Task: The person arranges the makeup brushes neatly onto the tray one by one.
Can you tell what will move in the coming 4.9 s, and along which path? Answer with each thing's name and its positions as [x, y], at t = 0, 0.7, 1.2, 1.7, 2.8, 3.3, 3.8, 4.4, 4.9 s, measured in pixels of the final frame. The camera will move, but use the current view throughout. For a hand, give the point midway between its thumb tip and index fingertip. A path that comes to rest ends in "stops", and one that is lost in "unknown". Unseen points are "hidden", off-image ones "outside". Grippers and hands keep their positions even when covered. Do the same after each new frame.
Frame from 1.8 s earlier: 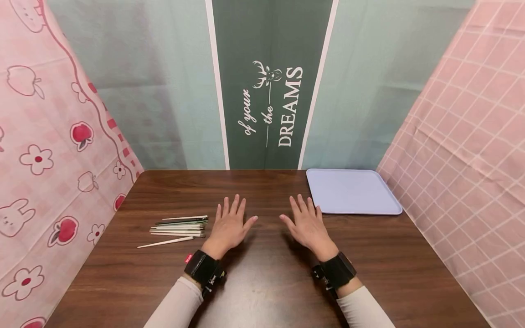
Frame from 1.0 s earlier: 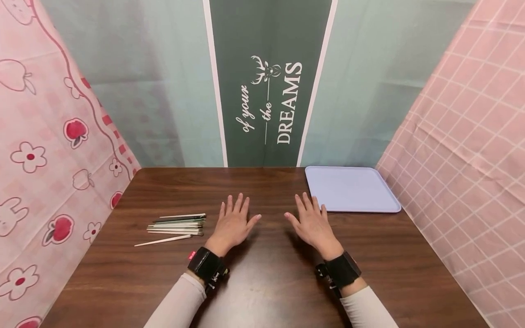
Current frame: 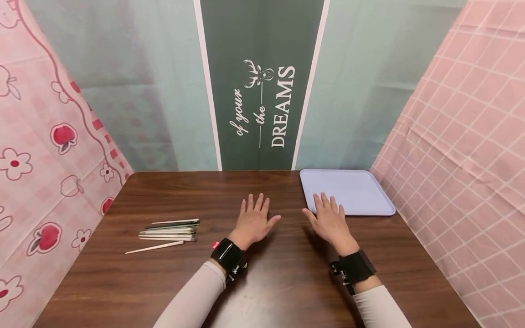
lavender plastic tray: [346, 191] [346, 191] [346, 191] [346, 191] [343, 192] [341, 193] [337, 196] [328, 203] [319, 209]
left hand: [278, 208] [303, 208] [311, 205] [315, 202] [314, 204] [311, 202] [305, 209] [292, 218] [280, 226]
right hand: [317, 203] [336, 199] [355, 197] [376, 197] unknown

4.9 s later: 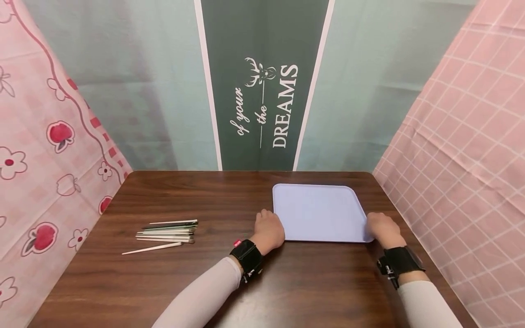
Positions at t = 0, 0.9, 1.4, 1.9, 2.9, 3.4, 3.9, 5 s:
lavender plastic tray: [320, 212] [295, 225] [281, 231] [268, 233] [263, 232] stops
left hand: [280, 229] [250, 245] [233, 251] [218, 251] [211, 251] [185, 246] [167, 247] [169, 252]
right hand: [380, 233] [356, 244] [341, 248] [328, 253] [321, 252] stops

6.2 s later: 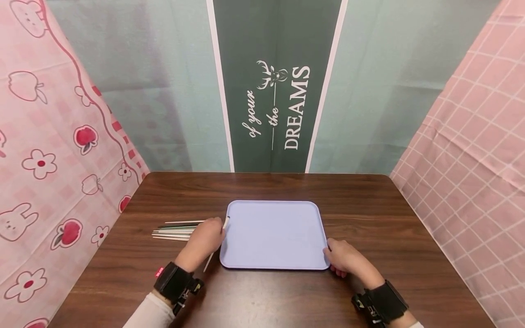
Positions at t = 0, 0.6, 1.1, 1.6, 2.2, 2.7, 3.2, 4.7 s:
white makeup brush with small dark tip: [217, 243] [243, 234] [264, 234] [285, 235] [303, 233] [313, 233] [314, 234] [317, 232]
left hand: [224, 233] [248, 224] [270, 224] [292, 227] [309, 226] [318, 224] [320, 224] [313, 218]

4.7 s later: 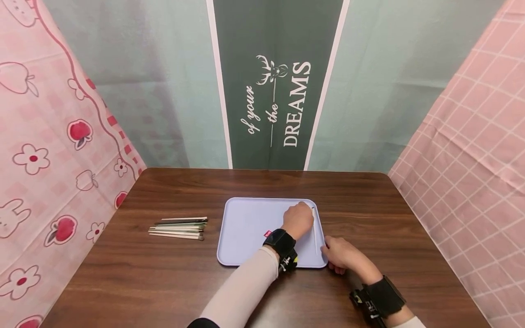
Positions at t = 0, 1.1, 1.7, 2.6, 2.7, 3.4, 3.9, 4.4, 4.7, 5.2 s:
white makeup brush with fluffy brown tip: [176, 236] [176, 236] [176, 236] [177, 236] [177, 236] [177, 237] [178, 237] [177, 240] [179, 240] [194, 233]
left hand: [312, 217] [261, 228] [220, 232] [181, 242] [181, 241] [181, 241] [185, 242] [186, 243] [187, 242] [202, 232]

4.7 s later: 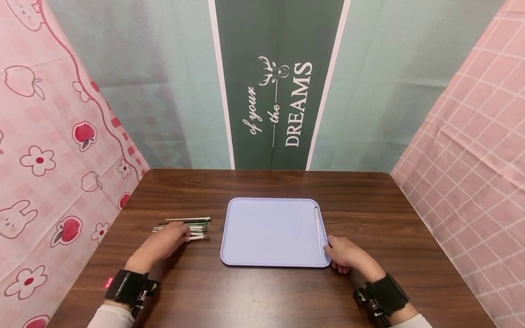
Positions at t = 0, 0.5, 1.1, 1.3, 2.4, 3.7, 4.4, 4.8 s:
white makeup brush with fluffy brown tip: [182, 240] [197, 233] [216, 230] [221, 230] [256, 229] [298, 230] [305, 231] [307, 232]
left hand: [190, 242] [205, 232] [226, 224] [230, 222] [262, 225] [304, 227] [311, 228] [312, 227]

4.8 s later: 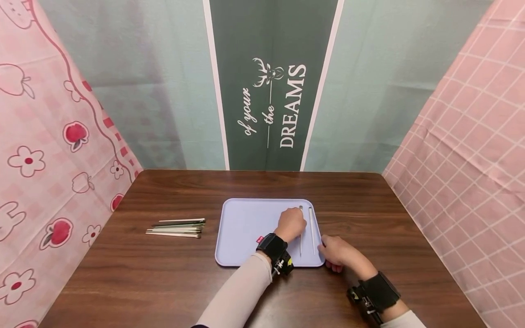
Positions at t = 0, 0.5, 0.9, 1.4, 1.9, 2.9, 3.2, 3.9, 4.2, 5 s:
left hand: [307, 227] [308, 226] [308, 224] [308, 225] [305, 221] [281, 225] [269, 224] [229, 221] [214, 222] [193, 233]

